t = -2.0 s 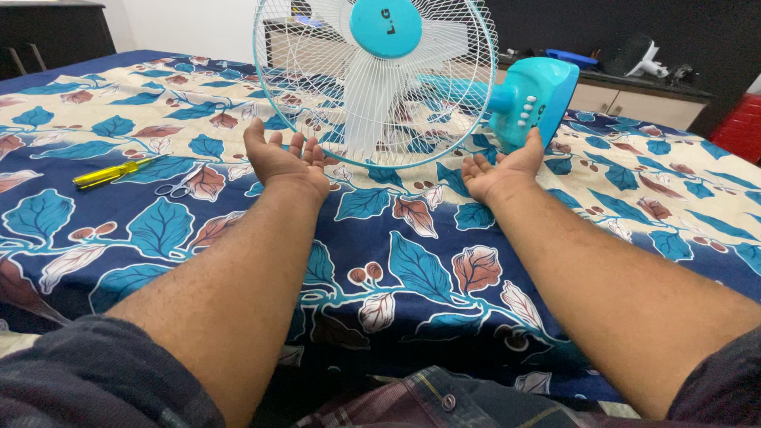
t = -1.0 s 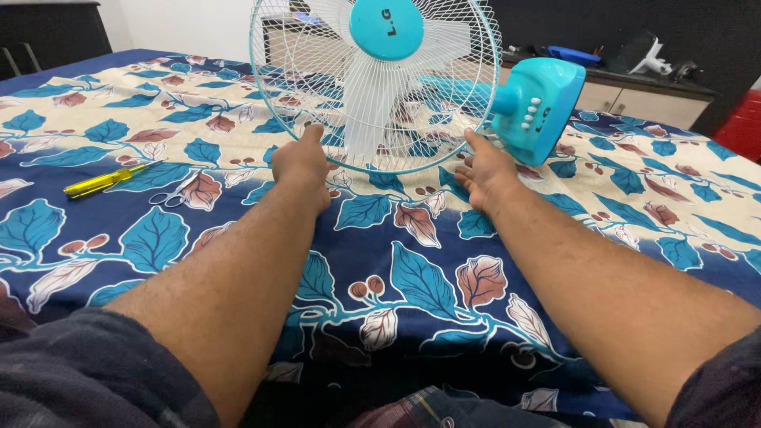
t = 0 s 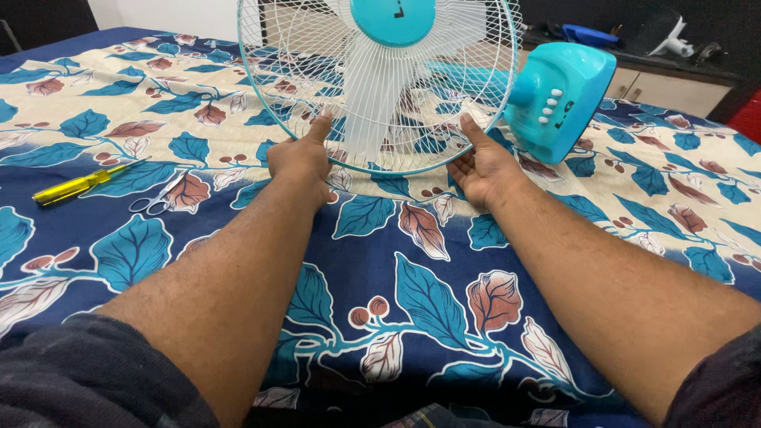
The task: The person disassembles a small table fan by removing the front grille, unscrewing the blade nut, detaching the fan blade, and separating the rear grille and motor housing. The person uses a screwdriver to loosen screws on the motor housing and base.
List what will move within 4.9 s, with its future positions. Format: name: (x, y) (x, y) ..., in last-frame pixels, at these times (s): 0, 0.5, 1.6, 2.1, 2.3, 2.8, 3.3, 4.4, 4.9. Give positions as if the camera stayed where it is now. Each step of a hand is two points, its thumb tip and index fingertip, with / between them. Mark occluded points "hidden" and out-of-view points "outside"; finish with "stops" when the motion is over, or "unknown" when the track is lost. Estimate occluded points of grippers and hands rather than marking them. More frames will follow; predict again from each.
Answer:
white wire front grille with teal cap: (382, 45) (385, 46) (389, 45) (388, 45) (388, 45) (380, 39) (384, 44) (375, 45) (373, 28)
left hand: (330, 112)/(313, 141) (332, 111)/(314, 146) (321, 99)/(298, 129) (331, 99)/(300, 135) (339, 114)/(271, 104) (346, 105)/(287, 75) (335, 161)/(270, 120) (243, 100)/(289, 123) (208, 112)/(264, 122)
right hand: (465, 117)/(458, 135) (467, 119)/(457, 134) (466, 123)/(462, 131) (476, 117)/(474, 127) (472, 113)/(488, 114) (454, 117)/(486, 111) (431, 164)/(489, 126) (496, 126)/(489, 133) (497, 134)/(501, 109)

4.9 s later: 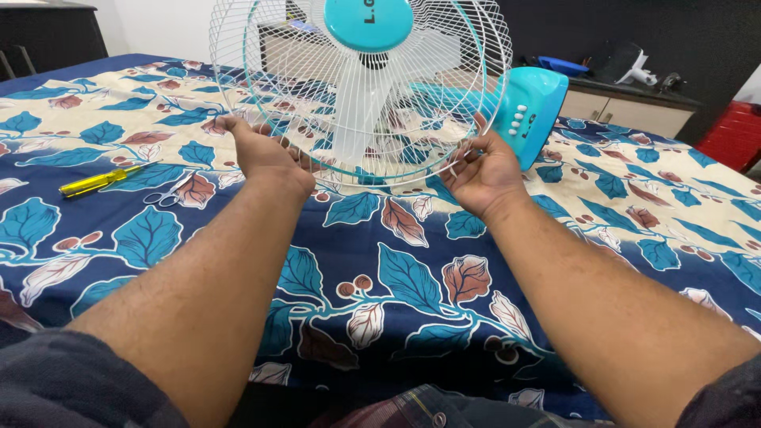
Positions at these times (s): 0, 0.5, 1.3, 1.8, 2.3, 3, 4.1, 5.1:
white wire front grille with teal cap: (363, 50) (383, 58) (474, 99) (451, 115) (477, 84) (284, 76) (12, 115) (148, 117)
left hand: (218, 119)/(266, 129) (172, 94)/(225, 143) (327, 87)/(282, 81) (218, 76)/(232, 117) outside/(188, 7) (94, 112)/(152, 96) outside (267, 120)/(272, 134)
right hand: (472, 141)/(477, 120) (548, 98)/(501, 121) outside/(640, 77) (659, 45)/(587, 63) outside (453, 82)/(417, 92) (239, 158)/(238, 169) (466, 145)/(482, 152)

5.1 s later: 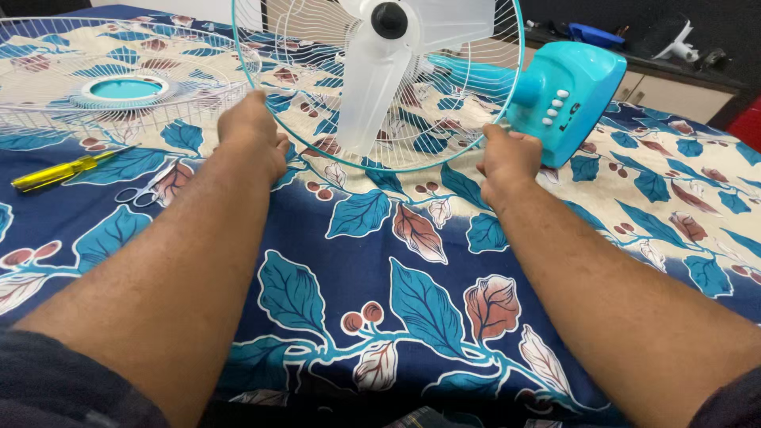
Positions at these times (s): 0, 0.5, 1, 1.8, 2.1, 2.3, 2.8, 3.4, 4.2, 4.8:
black blade nut: (389, 20) (389, 20) (389, 20) (389, 20) (389, 20) (389, 20) (389, 20) (433, 20) (427, 25) (426, 28)
translucent three-wing fan blade: (386, 38) (386, 38) (386, 38) (386, 38) (386, 38) (386, 38) (428, 28) (425, 22) (422, 21) (417, 19)
teal table fan body with rear grille: (470, 76) (474, 71) (502, 78) (509, 83) (514, 71) stops
left hand: (258, 89)/(264, 106) (321, 140)/(311, 131) (332, 133)/(329, 126) (321, 133)/(304, 131) (311, 119)/(275, 92) (373, 106)/(349, 78) (421, 148)/(374, 88) (418, 156)/(373, 90) stops
right hand: (486, 126)/(504, 134) (462, 140)/(469, 123) (489, 142)/(500, 123) (500, 149)/(545, 149) (486, 112)/(501, 98) (452, 106)/(469, 89) (415, 50)/(451, 24) (417, 38)/(438, 22) (420, 43)/(432, 19) (410, 29)/(435, 24)

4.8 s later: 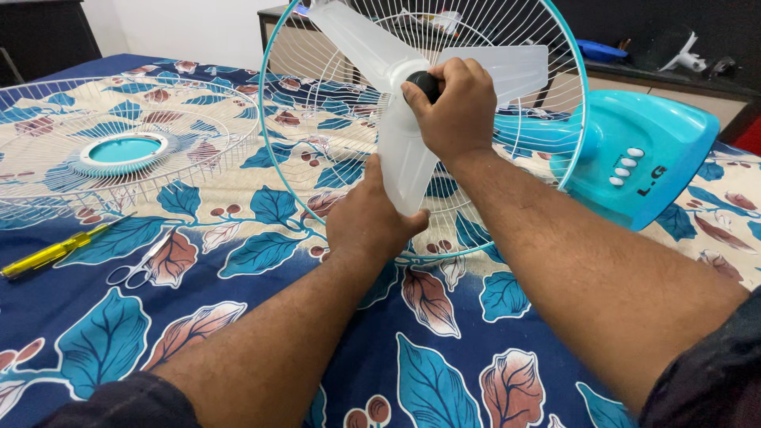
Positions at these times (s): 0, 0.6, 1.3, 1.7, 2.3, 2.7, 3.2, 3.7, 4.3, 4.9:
black blade nut: (422, 87) (424, 84) (430, 84) (434, 81) (435, 77) (434, 73) (436, 77) (418, 80) stops
translucent three-wing fan blade: (409, 97) (420, 95) (442, 99) (443, 101) (446, 101) (443, 94) (435, 98) (414, 94) stops
left hand: (424, 219)/(370, 157) (429, 199)/(421, 184) (435, 101)/(428, 69) (441, 89)/(415, 61) (445, 79)/(414, 72) (443, 76)/(411, 76) (435, 88)/(414, 70) (351, 120)/(329, 103) (391, 201)/(362, 168) (386, 202)/(365, 176)
right hand: (405, 88)/(431, 81) (487, 152)/(497, 119) (482, 166)/(524, 115) (477, 169)/(519, 117) (463, 182)/(510, 141) (434, 201)/(476, 169) (521, 141)/(515, 119) (459, 145)/(473, 118) (407, 154)/(450, 64) (405, 153)/(450, 77)

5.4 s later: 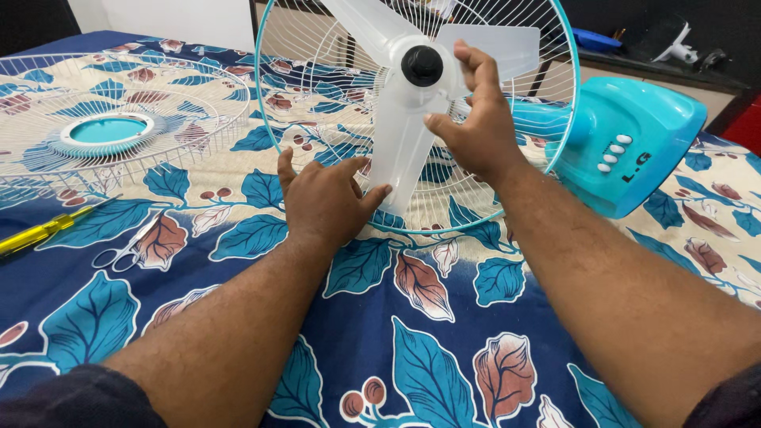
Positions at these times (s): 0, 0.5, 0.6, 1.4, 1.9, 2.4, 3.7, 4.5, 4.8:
black blade nut: (421, 65) (421, 60) (420, 60) (410, 82) hidden hidden (253, 197) outside outside
left hand: (386, 190)/(365, 167) (383, 188)/(364, 165) (383, 187)/(363, 166) (382, 189)/(363, 171) (385, 186)/(363, 167) (378, 187)/(362, 179) (241, 175)/(251, 185) outside outside
right hand: (440, 105)/(465, 68) (435, 113)/(465, 59) (425, 115)/(461, 38) (439, 99)/(460, 72) (373, 230)/(395, 183) (388, 232)/(400, 218) (273, 194)/(270, 184) (118, 223)/(121, 236) (167, 211)/(169, 221)

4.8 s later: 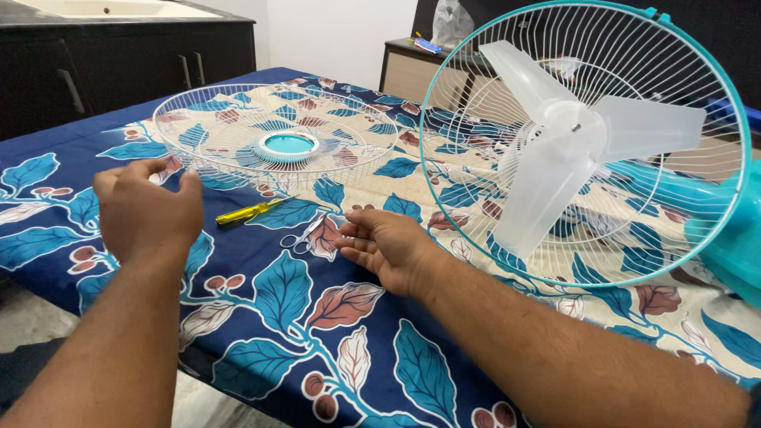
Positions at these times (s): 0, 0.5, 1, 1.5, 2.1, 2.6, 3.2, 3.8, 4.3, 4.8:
translucent three-wing fan blade: (571, 132) (571, 132) (576, 127) (573, 132) (583, 126) (588, 127) (548, 119) (426, 108) (311, 146) (278, 152)
left hand: (192, 178)/(159, 172) (411, 169)/(406, 174) (546, 144)/(507, 142) (574, 123)/(540, 145) (586, 121)/(558, 137) (573, 126)/(569, 133) (529, 120)/(528, 120) (409, 112)/(412, 108) (302, 135)/(310, 141) (314, 173)/(308, 192)
right hand: (354, 211)/(349, 219) (457, 200)/(453, 211) (583, 193)/(577, 204) (597, 146)/(578, 155) (615, 131)/(588, 137) (616, 136)/(586, 132) (578, 169)/(553, 147) (462, 167)/(446, 147) (351, 175)/(343, 170) (331, 155)/(318, 169)

